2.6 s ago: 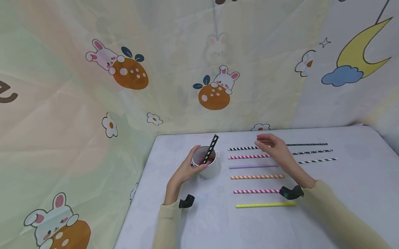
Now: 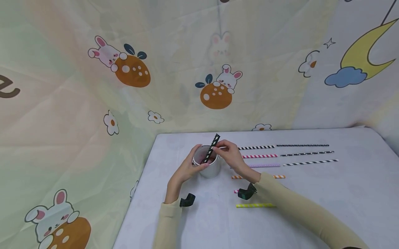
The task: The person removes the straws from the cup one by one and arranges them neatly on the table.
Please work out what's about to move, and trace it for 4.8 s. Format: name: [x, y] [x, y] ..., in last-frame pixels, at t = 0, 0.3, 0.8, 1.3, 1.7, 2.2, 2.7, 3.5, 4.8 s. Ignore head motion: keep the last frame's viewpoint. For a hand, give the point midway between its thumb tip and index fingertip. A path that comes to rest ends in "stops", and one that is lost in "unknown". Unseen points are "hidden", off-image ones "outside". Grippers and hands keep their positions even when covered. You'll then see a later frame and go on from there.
solid black straw: [213, 149] [213, 149] [213, 148] [215, 146] [217, 144] [222, 142] [230, 142] [253, 137] [285, 160]
right hand: [215, 148] [215, 148] [216, 146] [220, 142] [223, 139] [230, 136] [240, 135] [264, 134] [287, 155]

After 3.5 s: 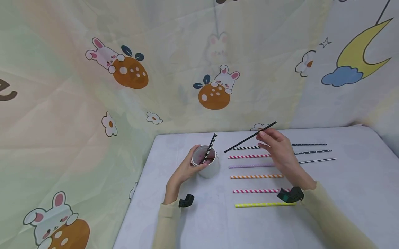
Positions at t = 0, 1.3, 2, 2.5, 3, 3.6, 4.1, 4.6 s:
solid black straw: [251, 137] [283, 159] [301, 173] [313, 175] stops
right hand: [262, 134] [284, 155] [293, 175] [303, 177] [304, 178] [304, 177] [305, 177] [302, 175]

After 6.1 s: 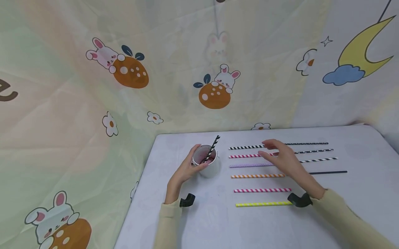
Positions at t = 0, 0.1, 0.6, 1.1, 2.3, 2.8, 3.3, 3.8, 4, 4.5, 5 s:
black and white striped straw: [212, 149] [212, 149] [212, 149] [212, 149] [211, 149] [211, 149] [211, 148] [211, 148] [212, 147] [215, 145] [219, 142]
right hand: [263, 149] [260, 148] [247, 145] [233, 144] [216, 147] [215, 147] [215, 147] [215, 146] [216, 144] [221, 139] [228, 135]

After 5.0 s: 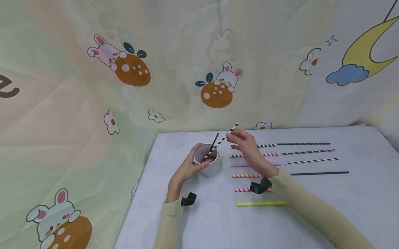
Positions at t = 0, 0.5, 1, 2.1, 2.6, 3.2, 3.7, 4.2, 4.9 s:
black and white striped straw: [221, 141] [229, 136] [240, 134] [273, 145] [295, 153] [301, 161] [312, 172] [323, 186] [330, 190]
right hand: [230, 134] [239, 129] [251, 129] [285, 140] [306, 148] [311, 158] [307, 175] [309, 186] [315, 190]

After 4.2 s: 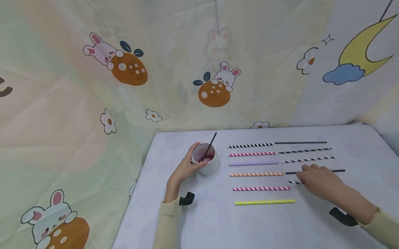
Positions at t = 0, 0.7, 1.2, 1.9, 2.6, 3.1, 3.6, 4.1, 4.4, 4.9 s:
black and white striped straw: [320, 185] [327, 188] stops
right hand: [307, 185] [312, 188] [313, 188] [289, 167] [258, 141] [226, 141] [214, 143] [211, 144] [211, 143] [219, 132]

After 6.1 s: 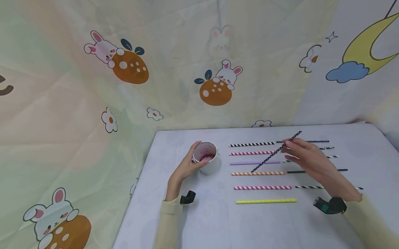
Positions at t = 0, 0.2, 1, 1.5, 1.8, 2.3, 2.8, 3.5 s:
black straw with small white pattern: [277, 151] [286, 156] [320, 185] [334, 201] [337, 203] stops
right hand: [286, 145] [295, 149] [311, 185] [316, 200] [318, 204] stops

